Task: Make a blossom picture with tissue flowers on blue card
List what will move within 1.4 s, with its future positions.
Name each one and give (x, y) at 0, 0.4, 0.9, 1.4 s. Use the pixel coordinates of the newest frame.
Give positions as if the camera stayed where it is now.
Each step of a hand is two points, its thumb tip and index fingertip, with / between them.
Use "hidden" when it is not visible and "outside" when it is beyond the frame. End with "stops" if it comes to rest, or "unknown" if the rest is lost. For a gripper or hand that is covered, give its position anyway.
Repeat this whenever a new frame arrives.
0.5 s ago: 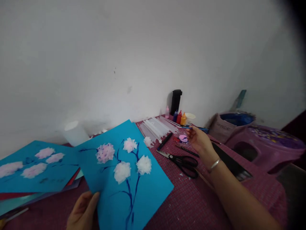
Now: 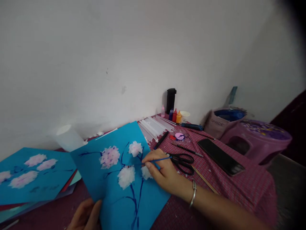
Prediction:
thin blue paintbrush: (156, 160) (159, 160) (156, 163) (149, 166)
right hand: (148, 163)/(143, 164) (148, 164)/(142, 165) (148, 165)/(142, 167) (148, 168)/(143, 171)

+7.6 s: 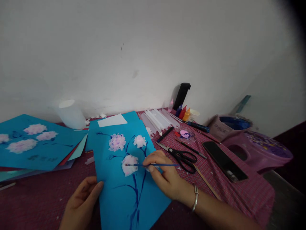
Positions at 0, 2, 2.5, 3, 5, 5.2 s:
thin blue paintbrush: (151, 165) (202, 127) (201, 128) (160, 154) (158, 151) (160, 150)
right hand: (151, 167)/(144, 167) (201, 124)/(197, 126) (202, 121)/(197, 124) (159, 150)/(155, 155) (158, 147)/(154, 151) (161, 148)/(157, 150)

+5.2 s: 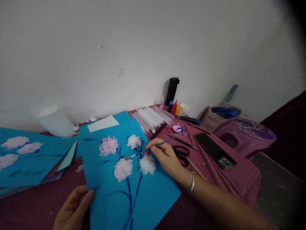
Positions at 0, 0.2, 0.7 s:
thin blue paintbrush: (150, 149) (153, 155) (149, 155)
right hand: (150, 147)/(146, 150) (148, 157)/(143, 160) (149, 150)/(146, 157)

